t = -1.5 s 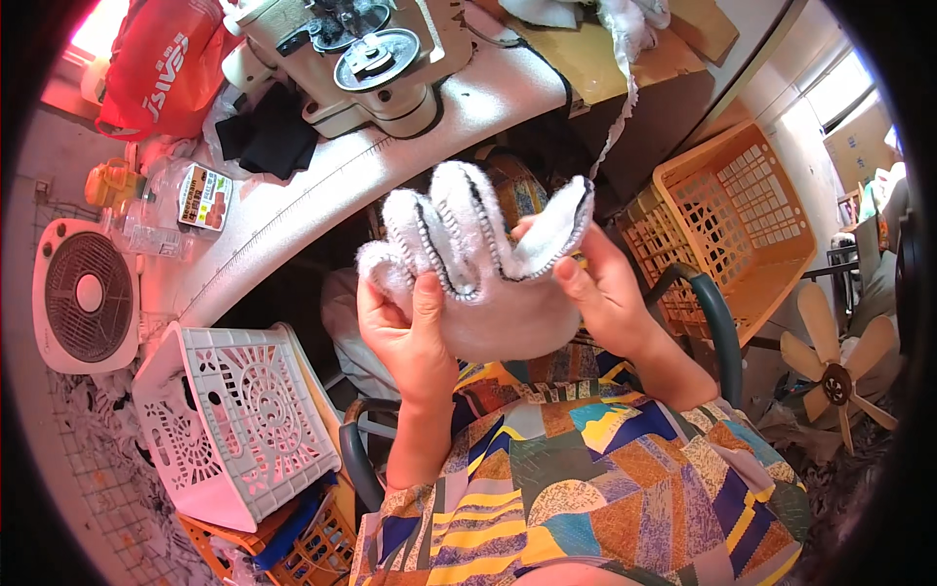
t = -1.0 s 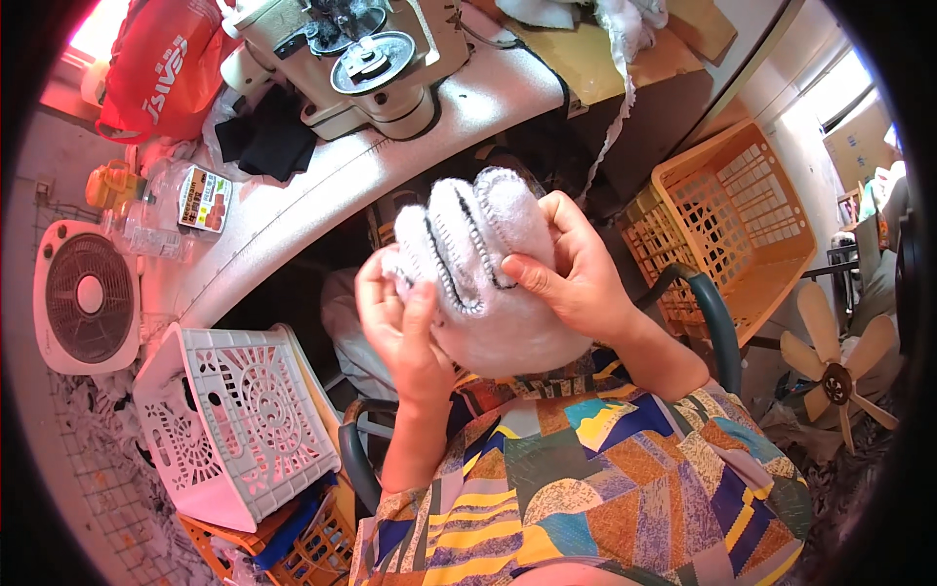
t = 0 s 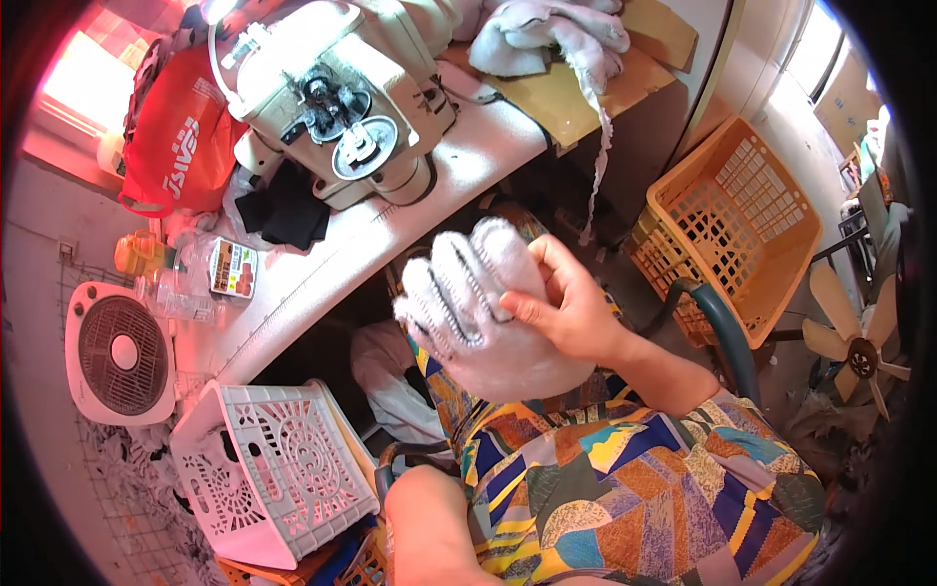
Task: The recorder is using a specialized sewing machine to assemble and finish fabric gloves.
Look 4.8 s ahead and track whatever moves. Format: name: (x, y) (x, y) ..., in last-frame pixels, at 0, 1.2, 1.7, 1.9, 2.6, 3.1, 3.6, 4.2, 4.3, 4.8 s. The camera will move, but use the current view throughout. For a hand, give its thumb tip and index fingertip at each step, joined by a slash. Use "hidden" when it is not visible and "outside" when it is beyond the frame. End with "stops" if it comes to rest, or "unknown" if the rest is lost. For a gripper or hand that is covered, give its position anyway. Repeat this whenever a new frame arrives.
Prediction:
white fleece glove with black lining: (486, 319) (527, 287) (549, 291) (529, 283) (536, 347) (515, 319) (513, 289) (491, 282) (498, 300) (528, 272)
right hand: (503, 302)/(512, 276) (550, 354)/(540, 298) (568, 267)/(565, 243) (570, 290)/(567, 261) (560, 316)/(531, 290) (563, 326)/(539, 265) (518, 275)/(509, 242) (505, 299)/(512, 248) (512, 344)/(460, 234) (531, 259)/(526, 225)

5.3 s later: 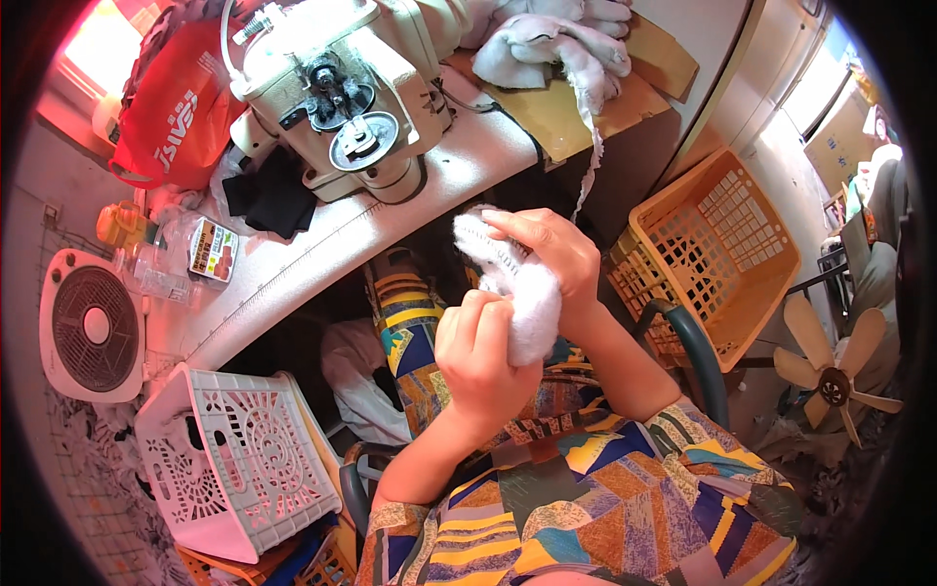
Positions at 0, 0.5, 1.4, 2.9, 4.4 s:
white fleece glove with black lining: (521, 287) (492, 304) (554, 293) (526, 261) (488, 339)
left hand: (523, 328)/(512, 305) (448, 285)/(445, 246) (545, 338)/(540, 310) (516, 287)/(515, 245) (467, 282)/(503, 288)
right hand: (494, 261)/(493, 215) (507, 320)/(472, 227) (523, 278)/(538, 203) (526, 297)/(527, 291) (531, 394)/(530, 329)

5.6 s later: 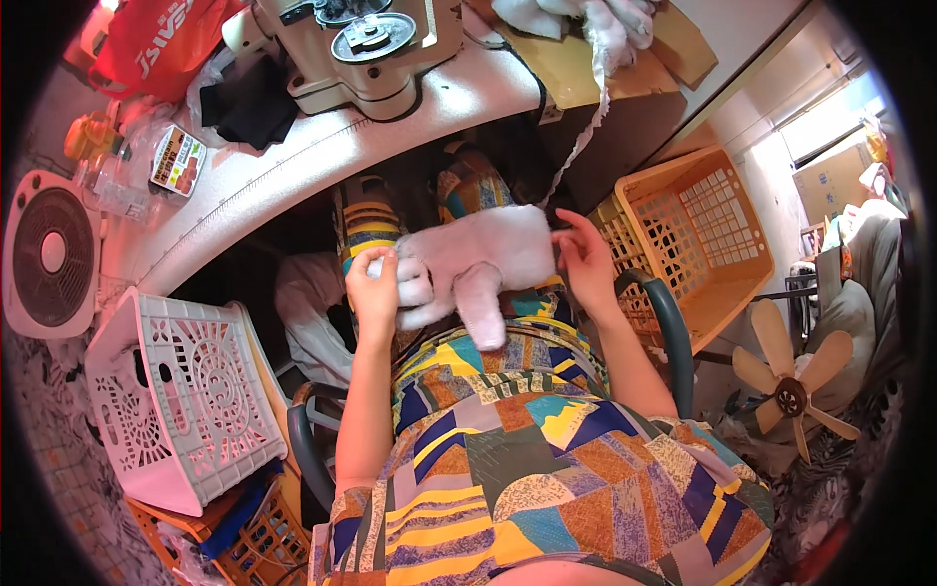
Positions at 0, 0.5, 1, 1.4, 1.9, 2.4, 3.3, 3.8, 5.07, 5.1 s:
white fleece glove with black lining: (471, 261) (429, 279) (393, 230) (362, 277) (363, 293) (365, 318) (403, 331) (409, 308) (438, 280) (438, 280)
left hand: (390, 251)/(388, 252) (331, 229)/(315, 215) (380, 202)/(423, 157) (320, 232)/(353, 182) (263, 281)/(343, 173) (247, 372)/(314, 189) (317, 278)/(389, 205) (331, 246)/(405, 188) (315, 327)/(314, 318) (316, 323)/(314, 314)
right hand: (556, 242)/(556, 215) (477, 251)/(477, 239) (397, 321)/(407, 319) (380, 374)/(390, 367) (389, 426)/(393, 416) (421, 249)/(420, 232) (454, 195)/(426, 207) (489, 258)/(483, 189) (572, 67)/(582, 41) (580, 25)/outside

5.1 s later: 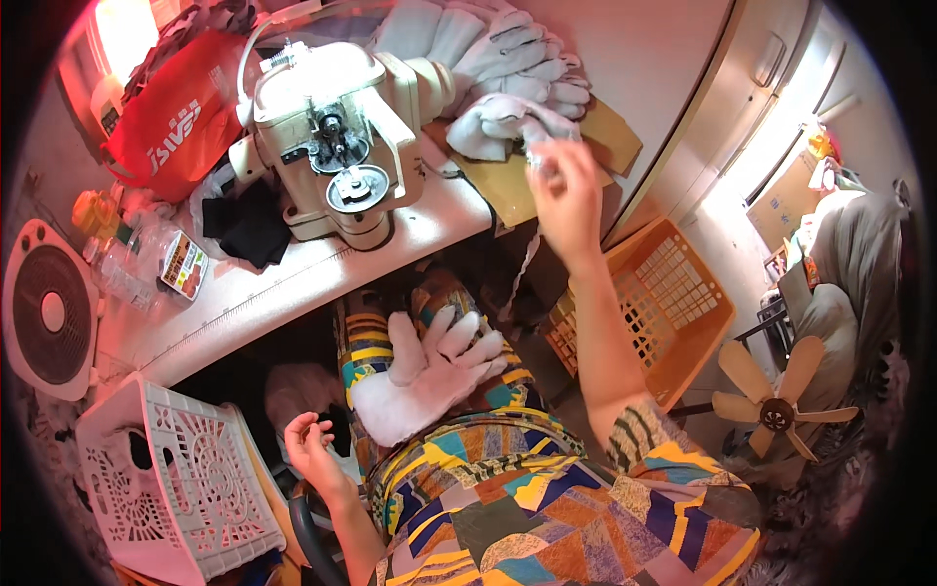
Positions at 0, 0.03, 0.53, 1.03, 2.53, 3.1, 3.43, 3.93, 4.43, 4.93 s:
white fleece glove with black lining: (422, 384) (422, 384) (422, 384) (422, 384) (422, 384) (422, 384) (422, 384) (422, 384) (425, 365) (619, 319)
white fleece glove with black lining: (509, 117) (509, 117) (552, 54) (562, 200) (453, 403) (445, 401) (442, 398) (302, 462) (314, 459) (374, 438)
left hand: (312, 426)/(311, 418) (313, 422)/(312, 414) (336, 415)/(340, 413) (388, 398)/(389, 387) (412, 359)/(419, 352) (423, 345)/(416, 356) (432, 344)/(422, 333) (218, 425)/(213, 405) (218, 417)/(215, 401) (298, 393)/(303, 390)
right hand: (518, 189)/(524, 164) (523, 149)/(532, 122) (590, 37)/(591, 39) (687, 172)/(644, 172) (462, 368)/(460, 375) (467, 347)/(461, 351) (452, 358)/(460, 354) (497, 343)/(507, 321) (431, 385)/(432, 363) (657, 259)/(582, 266)

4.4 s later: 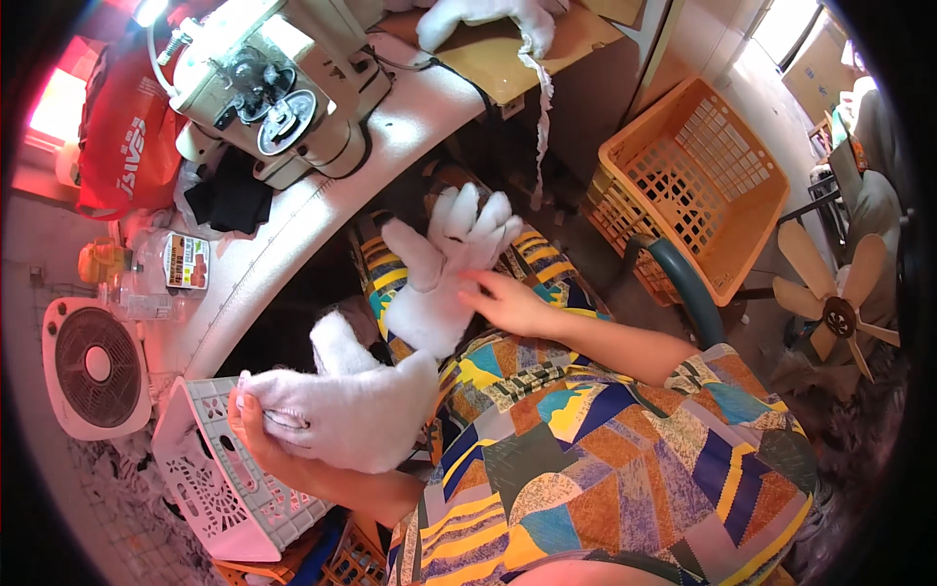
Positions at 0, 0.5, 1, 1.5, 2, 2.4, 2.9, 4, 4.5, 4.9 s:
white fleece glove with black lining: (444, 278) (639, 208) (614, 199) (622, 199) (668, 148) (655, 168) stops
white fleece glove with black lining: (344, 407) (395, 374) (425, 373) (427, 368) (426, 366) (424, 341) (427, 295) (404, 294) (410, 296) (401, 289)
left hand: (239, 397)/(239, 379) (308, 347)/(315, 341) (367, 339)/(366, 340) (364, 339)/(367, 334) (367, 330)/(369, 326) (398, 304)/(388, 301) (318, 296)/(340, 243) (343, 296)/(355, 268) (450, 354)/(393, 316) (409, 345)/(394, 329)
right hand: (458, 298)/(458, 271) (689, 117)/(588, 134) (616, 172)/(567, 215) (621, 176)/(567, 188) (642, 187)/(635, 183) (448, 342)/(427, 289) (441, 283)/(433, 235) (474, 358)/(466, 219) (475, 337)/(452, 315) (455, 310)/(442, 294)

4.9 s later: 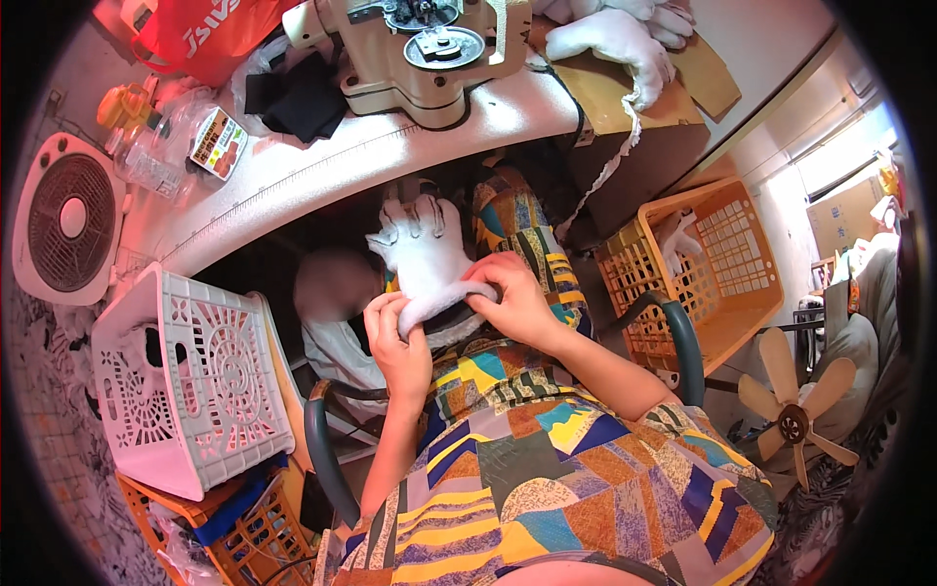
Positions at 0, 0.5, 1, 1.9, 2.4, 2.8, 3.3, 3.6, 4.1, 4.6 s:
white fleece glove with black lining: (427, 264) (461, 276) (456, 230) (454, 305) (476, 299) (459, 271) (491, 280) (507, 274) (482, 307) (467, 322)
left hand: (414, 321)/(406, 301) (503, 322)/(497, 315) (435, 250)/(418, 240) (381, 296)/(409, 262) (459, 337)/(453, 259) (462, 294)/(432, 290) (488, 324)/(494, 319) (346, 307)/(354, 276) (463, 282)/(451, 283) (459, 296)/(448, 289)
right hand: (474, 302)/(467, 283) (480, 240)/(484, 228) (490, 247)/(489, 208) (519, 254)/(471, 228) (516, 246)/(483, 228) (477, 296)/(484, 246) (518, 229)/(513, 234) (592, 204)/(565, 199) (578, 176)/(559, 170) (574, 229)/(570, 226)

